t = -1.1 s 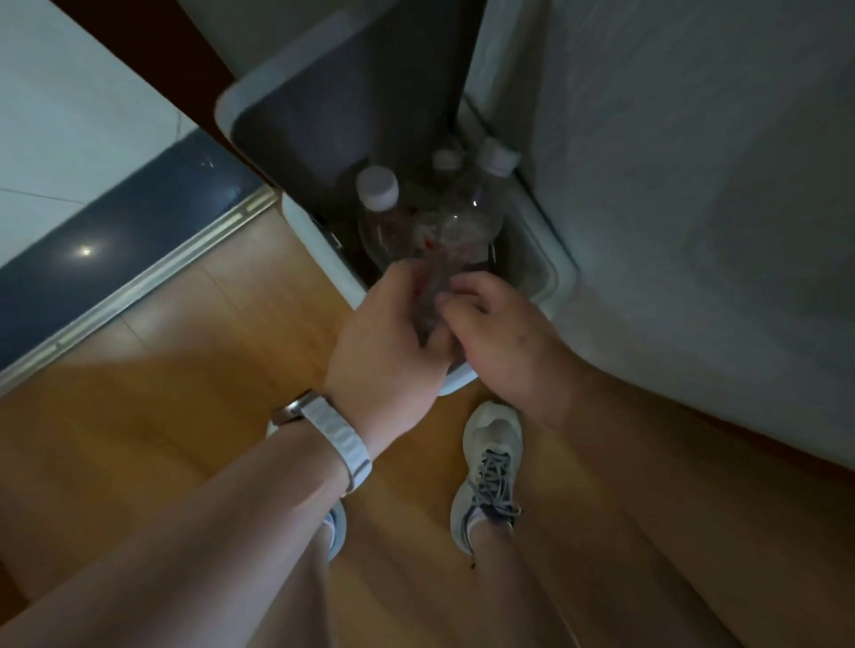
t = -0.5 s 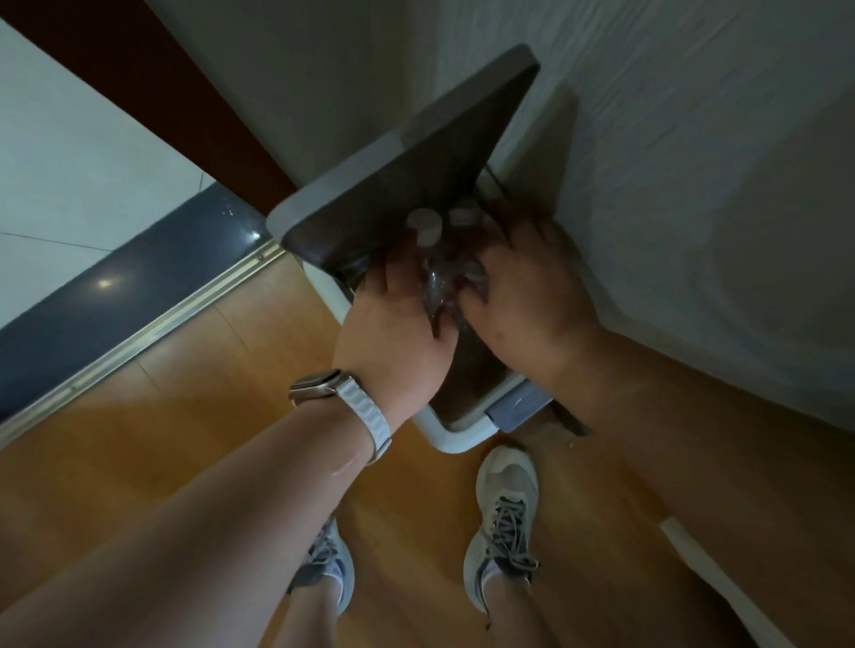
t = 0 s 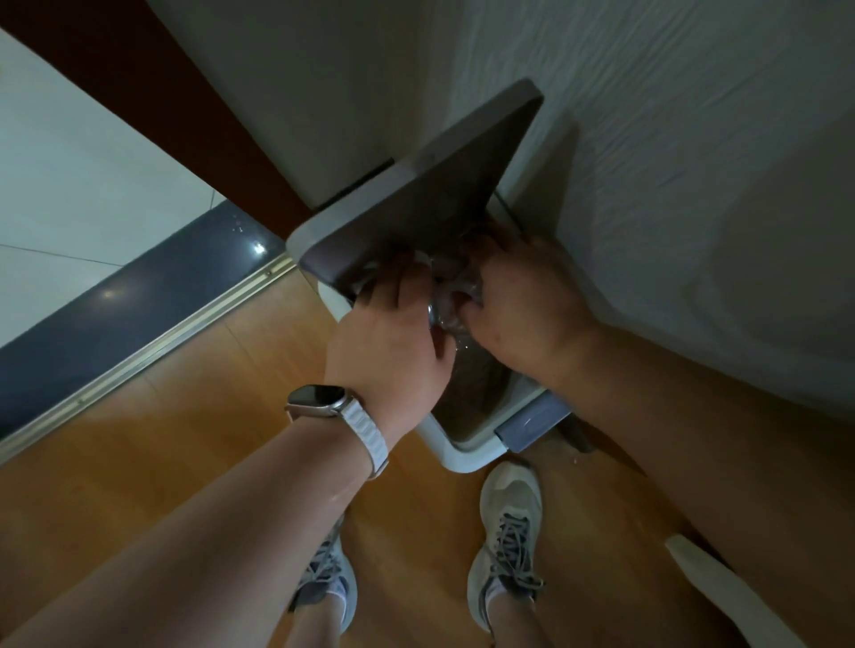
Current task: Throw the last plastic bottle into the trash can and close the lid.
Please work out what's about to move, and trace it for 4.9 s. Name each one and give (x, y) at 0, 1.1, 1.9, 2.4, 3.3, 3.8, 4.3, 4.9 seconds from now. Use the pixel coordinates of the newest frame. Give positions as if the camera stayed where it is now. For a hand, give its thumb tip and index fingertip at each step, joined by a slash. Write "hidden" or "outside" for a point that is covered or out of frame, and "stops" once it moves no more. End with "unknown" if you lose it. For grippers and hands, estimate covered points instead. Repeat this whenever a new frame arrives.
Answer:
clear plastic bottle with red label and green-marked cap: (453, 294) (496, 406) hidden hidden (493, 388) (485, 423) (466, 417) (539, 469)
grey trash can lid: (417, 191) (417, 191) (472, 356) (465, 348) (468, 300) (473, 299) (479, 301) (489, 348)
left hand: (441, 341)/(421, 274) (398, 376)/(378, 264) (507, 503)/(521, 447) (553, 485)/(543, 362) (447, 336)/(463, 272) (449, 339)/(453, 278) (451, 344)/(454, 285) (526, 461)/(512, 373)
right hand: (456, 286)/(453, 236) (525, 263)/(587, 150) (572, 439)/(576, 392) (548, 412)/(557, 358) (500, 340)/(487, 291) (472, 408)/(482, 375) (464, 439)/(461, 407) (634, 395)/(654, 323)

